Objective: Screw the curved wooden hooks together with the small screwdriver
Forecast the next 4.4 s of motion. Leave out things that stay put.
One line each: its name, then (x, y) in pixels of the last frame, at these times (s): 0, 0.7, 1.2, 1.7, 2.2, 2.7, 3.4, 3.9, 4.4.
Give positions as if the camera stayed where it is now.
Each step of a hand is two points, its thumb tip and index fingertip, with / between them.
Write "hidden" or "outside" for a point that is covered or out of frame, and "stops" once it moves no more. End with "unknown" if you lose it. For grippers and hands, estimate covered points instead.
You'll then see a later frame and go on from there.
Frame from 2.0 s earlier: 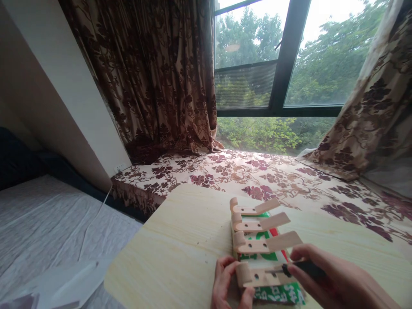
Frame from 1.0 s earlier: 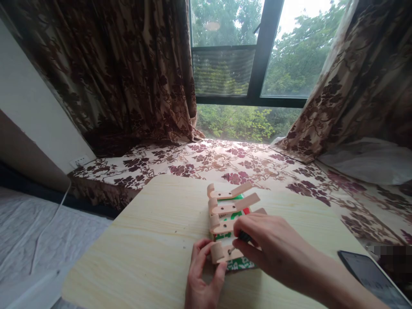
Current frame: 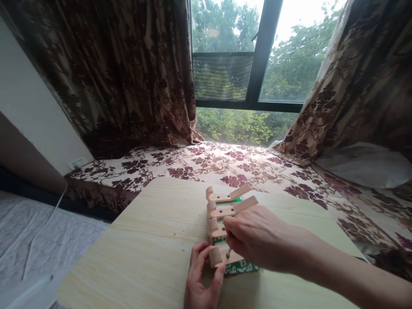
wooden hook rack on a green-and-white wrapped base: (228, 225) (224, 228) (224, 229) (224, 229) (227, 228) (233, 229) (231, 225) (236, 228) (249, 220)
small black-handled screwdriver: (230, 244) (228, 245) (229, 245) (229, 246) (229, 246) (258, 251) (269, 236) (263, 292) (289, 291)
left hand: (219, 264)/(216, 251) (217, 264)/(214, 250) (217, 264)/(214, 250) (217, 264)/(214, 249) (219, 263)/(215, 249) (217, 260)/(207, 244) (217, 240)/(202, 222) (216, 222)/(211, 205) (224, 227)/(218, 207)
right hand: (233, 236)/(236, 240) (230, 240)/(231, 244) (229, 241)/(229, 245) (226, 241)/(230, 243) (229, 239)/(233, 245) (266, 254)/(262, 259) (260, 235)/(257, 233) (245, 271)/(238, 261) (272, 264)/(263, 250)

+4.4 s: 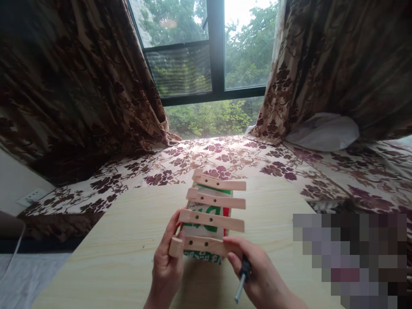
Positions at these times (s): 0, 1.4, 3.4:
wooden hook rack on a green-and-white wrapped base: (209, 216) (212, 228) (207, 229)
small black-handled screwdriver: (244, 275) (233, 235) hidden
left hand: (183, 231)/(177, 212) (197, 269)/(186, 250) (206, 266)/(208, 254)
right hand: (230, 253)/(223, 242) (247, 243)/(235, 238) (209, 251)/(213, 252)

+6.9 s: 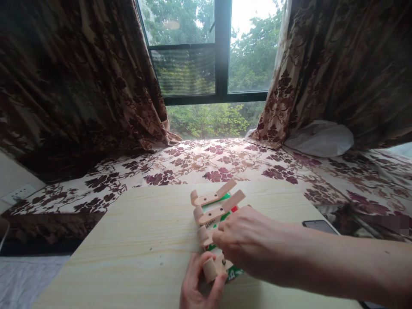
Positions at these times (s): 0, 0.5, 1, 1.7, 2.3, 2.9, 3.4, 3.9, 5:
wooden hook rack on a green-and-white wrapped base: (218, 227) (218, 227) (219, 225) (226, 229) (228, 226) (226, 215) (228, 230) (227, 233) (281, 181)
small black-handled screwdriver: (225, 252) (225, 249) (233, 248) (245, 247) (263, 237) (277, 249) (293, 265) (282, 267) (321, 189)
left hand: (222, 270)/(216, 257) (222, 268)/(215, 258) (223, 269)/(215, 256) (221, 268)/(212, 254) (192, 192)/(186, 186) (204, 235)/(197, 230) unknown
right hand: (230, 250)/(232, 253) (230, 248)/(231, 252) (228, 254)/(225, 256) (252, 238)/(266, 244) (264, 243)/(257, 233) (270, 256)/(260, 235) (279, 259)/(275, 246) (271, 263)/(268, 247) (316, 191)/(312, 193)

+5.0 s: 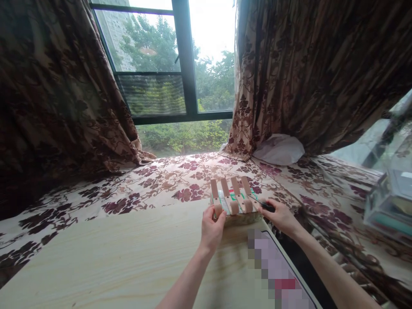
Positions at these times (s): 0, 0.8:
small black-handled screwdriver: (264, 204) (240, 230)
right hand: (259, 207)/(259, 208) (242, 232)/(237, 230)

